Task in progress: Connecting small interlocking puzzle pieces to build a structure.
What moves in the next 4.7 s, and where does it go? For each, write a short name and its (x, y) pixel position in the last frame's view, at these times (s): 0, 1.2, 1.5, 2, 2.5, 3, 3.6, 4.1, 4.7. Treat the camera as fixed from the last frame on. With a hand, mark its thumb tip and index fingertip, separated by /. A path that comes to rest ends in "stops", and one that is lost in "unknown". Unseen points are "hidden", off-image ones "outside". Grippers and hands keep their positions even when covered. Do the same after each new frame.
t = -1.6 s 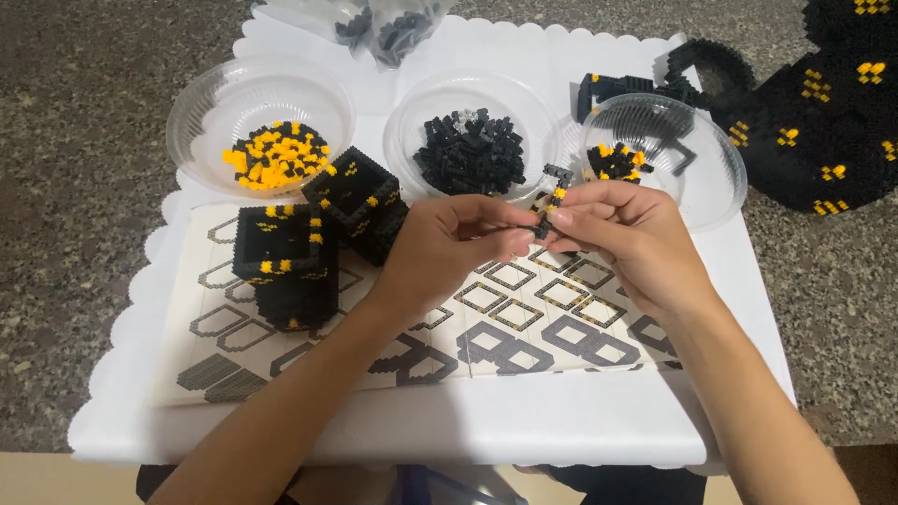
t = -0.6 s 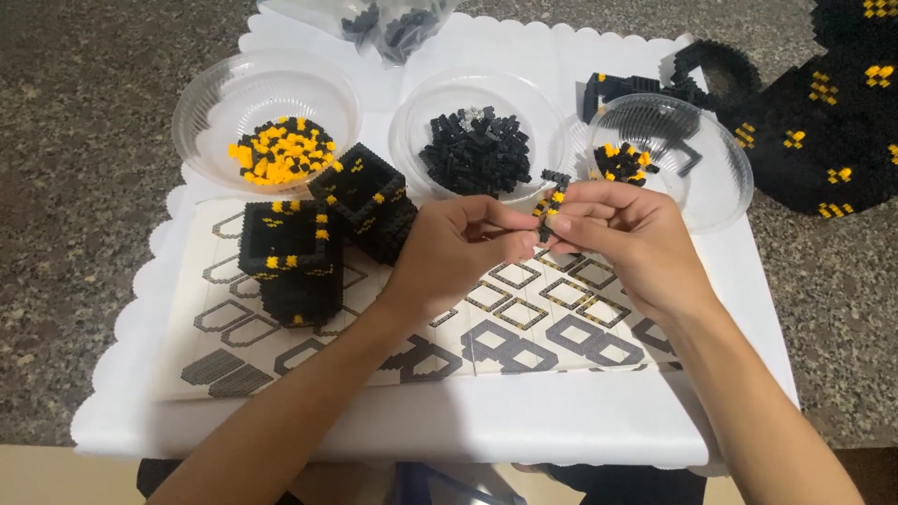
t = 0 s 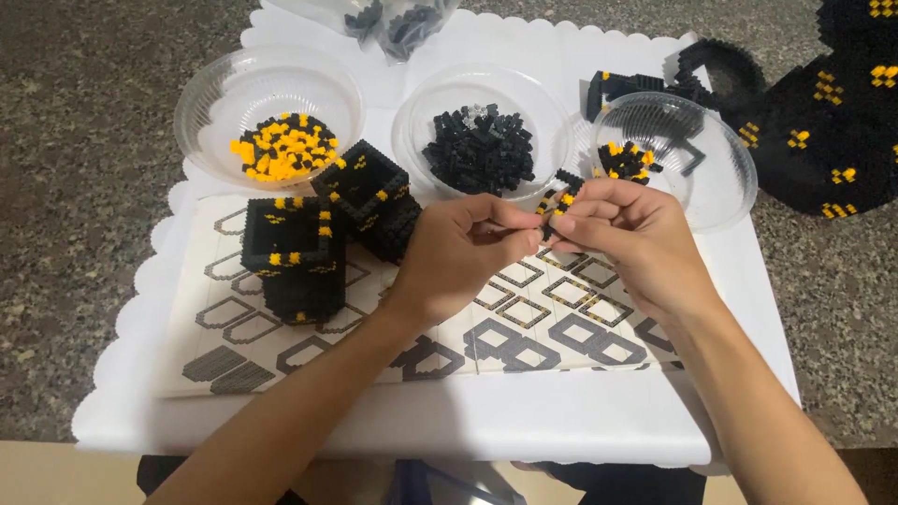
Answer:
black and yellow C-shaped block assembly: (561, 205) (549, 250) (534, 265) (529, 266) (519, 268) (512, 259) (512, 262) (512, 264) hidden
small white plastic hammer: hidden (518, 232) (503, 240) (539, 257) (536, 252) (524, 267) (546, 286) (529, 276) (537, 264)
left hand: (542, 236)/(539, 222) (533, 279)/(525, 283) (483, 258)/(482, 241) (519, 262)/(515, 268) (511, 251)/(509, 255) (503, 264)/(500, 274) (528, 285)/(519, 300) (510, 272)/(501, 286) (517, 264)/(519, 272)
right hand: (564, 224)/(567, 212) (561, 266)/(539, 228) (546, 274)/(529, 240) (543, 295)/(515, 236) (528, 297)/(510, 230) (533, 280)/(506, 229) (539, 268)/(508, 233) (552, 261)/(514, 242) (559, 250)/(515, 235)

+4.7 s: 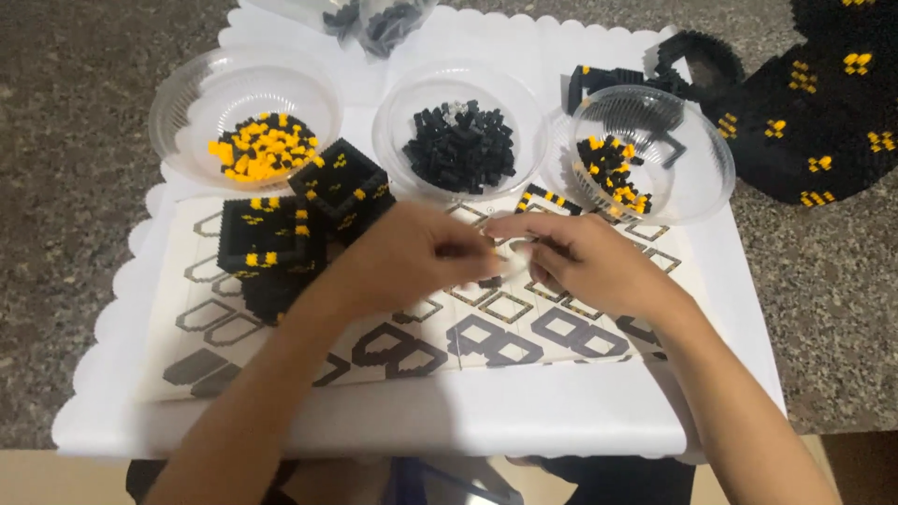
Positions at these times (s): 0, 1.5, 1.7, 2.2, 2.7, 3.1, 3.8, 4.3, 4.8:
black and yellow C-shaped block assembly: hidden (488, 252) (490, 253) (494, 252) (501, 262) (504, 267) (520, 253) (519, 243) (524, 239)
small white plastic hammer: (511, 260) (486, 272) (485, 275) (498, 265) (500, 219) (518, 235) (484, 225) (500, 229) hidden
left hand: (492, 260)/(494, 268) (474, 266)/(479, 266) (471, 269)/(473, 268) (481, 259)/(465, 277) (485, 215)/(483, 226) (496, 231)/(504, 243) (473, 224)/(469, 225) (494, 245)/(500, 245) (506, 267)/(512, 244)
right hand: (535, 245)/(492, 232) (525, 248)/(490, 232) (524, 246)/(488, 230) (524, 265)/(491, 232) (518, 281)/(492, 229) (517, 282)/(491, 220) (520, 280)/(506, 217) (534, 240)/(530, 206) (539, 230)/(535, 195)

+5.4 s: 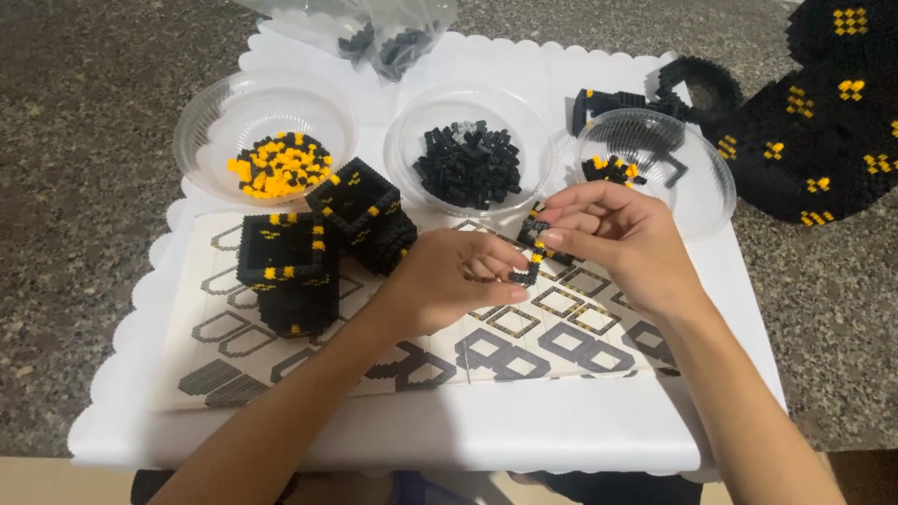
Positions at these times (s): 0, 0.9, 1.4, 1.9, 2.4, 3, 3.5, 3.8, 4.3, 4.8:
black and yellow C-shaped block assembly: (535, 254) (527, 224) (525, 223) (526, 224) (527, 225) (525, 226) (526, 226) (529, 228) stops
clear plastic bowl with a few black and yellow blocks: (652, 175) (652, 176) (643, 207) (646, 171) (646, 170) (639, 169) (635, 170) stops
tiny yellow block: hidden hidden hidden hidden (600, 215) (602, 222) (611, 226) (622, 224) (629, 214) (528, 254)
left hand: (518, 288)/(522, 264) (521, 263)/(493, 286) (520, 261)/(496, 284) (522, 264)/(497, 287) (522, 264)/(498, 284) (522, 263)/(493, 285) (523, 266)/(497, 285) (523, 268)/(507, 282) (524, 271)/(510, 281) (526, 272)/(515, 287)
right hand: (551, 242)/(550, 208) (633, 195)/(624, 212) (599, 260)/(598, 211) (628, 238)/(609, 216) (613, 239)/(599, 207) (610, 238)/(609, 219) (624, 239)/(613, 228) (626, 234)/(629, 231) (620, 227)/(629, 216) (534, 256)/(524, 248)

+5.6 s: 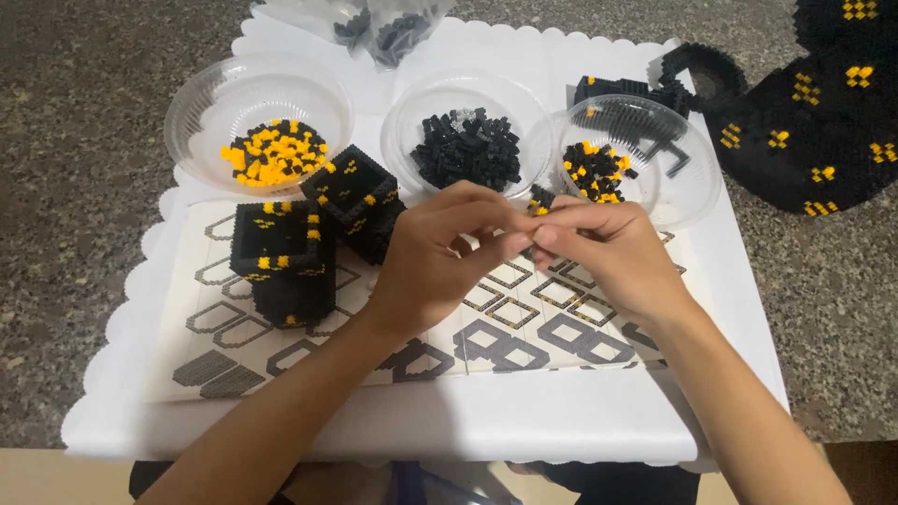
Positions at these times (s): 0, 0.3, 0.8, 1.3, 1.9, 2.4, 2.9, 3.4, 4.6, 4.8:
tiny yellow block: (511, 218) (504, 209) (514, 225) (518, 226) (516, 229) (517, 229) (516, 229) (516, 227) (521, 242) (520, 243)
left hand: (527, 233)/(530, 228) (500, 215)/(502, 204) (513, 233)/(515, 219) (512, 235)/(512, 219) (513, 236)/(512, 221) (508, 238)/(509, 223) (512, 239)/(513, 223) (516, 238)/(516, 217) (519, 252)/(513, 240) (517, 253)/(515, 236)
right hand: (541, 234)/(525, 229) (549, 232)/(545, 218) (550, 230)/(554, 178) (552, 224)/(543, 198) (547, 228)/(536, 207) (546, 236)/(535, 209) (548, 237)/(534, 213) (551, 237)/(543, 226) (555, 247)/(549, 238) (552, 244)/(543, 229)

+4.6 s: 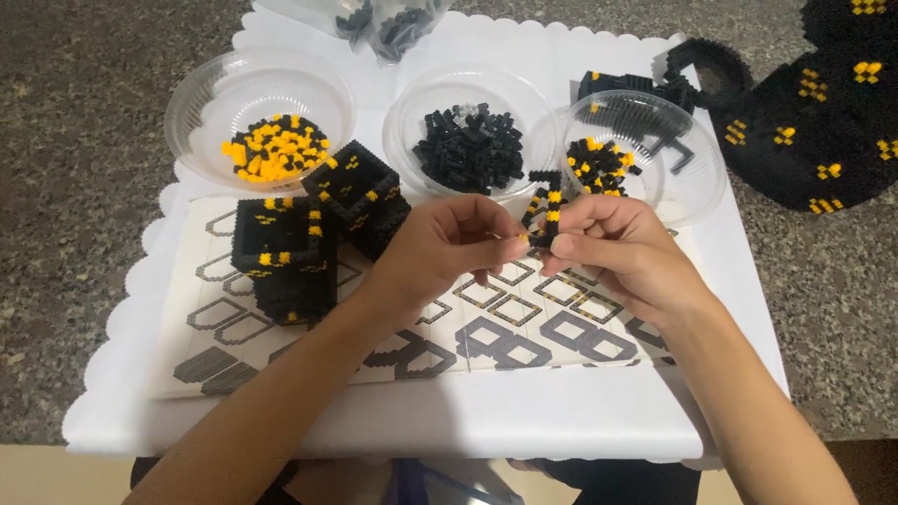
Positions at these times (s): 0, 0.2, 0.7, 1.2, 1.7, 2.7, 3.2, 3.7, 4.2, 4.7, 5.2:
black and yellow C-shaped block assembly: (550, 210) (548, 210) (520, 237) (514, 245) (512, 254) (516, 247) (518, 262) stops
small white plastic hammer: hidden hidden (489, 234) (491, 238) (502, 229) (518, 262) (538, 244) (537, 245) (532, 242) (534, 227) (529, 239)
tiny yellow block: (523, 237) (522, 238) (506, 263) (505, 269) stops
left hand: (521, 248)/(515, 235) (519, 249)/(517, 231) (467, 248)/(466, 235) (473, 239)/(474, 248) (484, 230)/(488, 236) (506, 261)/(502, 278) (526, 243)/(527, 258) (518, 249)/(508, 244) (517, 236)/(505, 246) (524, 223)/(522, 245) (513, 232)/(509, 252)
right hand: (557, 242)/(551, 233) (555, 239)/(545, 224) (534, 267)/(510, 196) (532, 270)/(546, 230) (523, 274)/(508, 236) (532, 270)/(514, 230) (536, 279)/(509, 230) (542, 275)/(511, 234) (545, 273)/(514, 209) stops

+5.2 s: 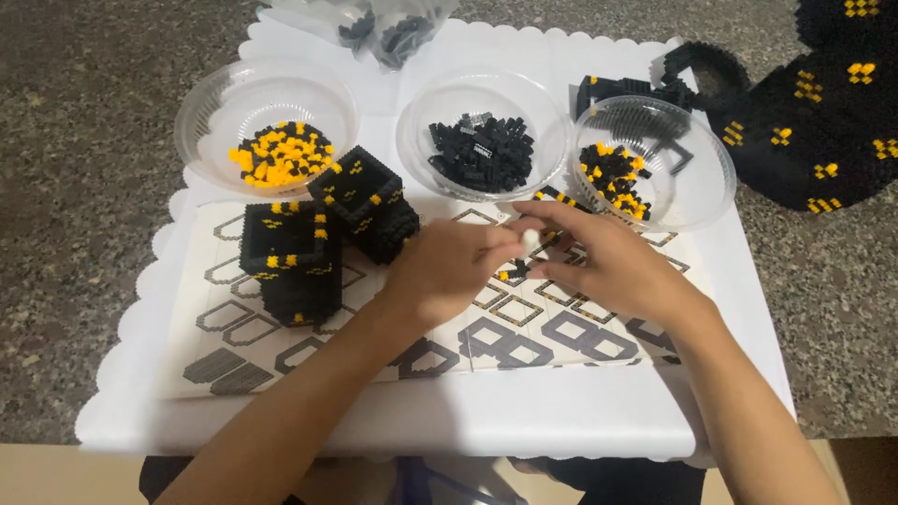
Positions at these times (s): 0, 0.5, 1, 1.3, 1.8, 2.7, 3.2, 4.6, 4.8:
black and yellow C-shaped block assembly: (518, 262) (515, 258) (515, 260) (513, 263) (514, 259) (514, 248) (526, 243) (536, 225) (529, 212)
small white plastic hammer: (529, 241) (525, 234) (535, 231) (529, 244) (508, 235) (485, 221) (484, 217) hidden hidden
tiny yellow block: (504, 275) (501, 275) (501, 275) (498, 273) (496, 273) (503, 271) (507, 269) (505, 244) (502, 233)
left hand: (513, 234)/(509, 254) (508, 233)/(512, 239) (522, 236)/(531, 226) (518, 237)/(512, 243) (496, 233)/(499, 229) (505, 260)/(486, 273) (512, 262)/(497, 272) (504, 250)/(501, 255) (507, 242)/(486, 255)
right hand: (546, 273)/(516, 209) (542, 272)/(517, 210) (543, 276)/(516, 214) (540, 275)/(511, 213) (530, 275)/(510, 223) (529, 274)/(511, 217) (540, 264)/(524, 200) (577, 219)/(561, 178) (639, 147)/(648, 132)

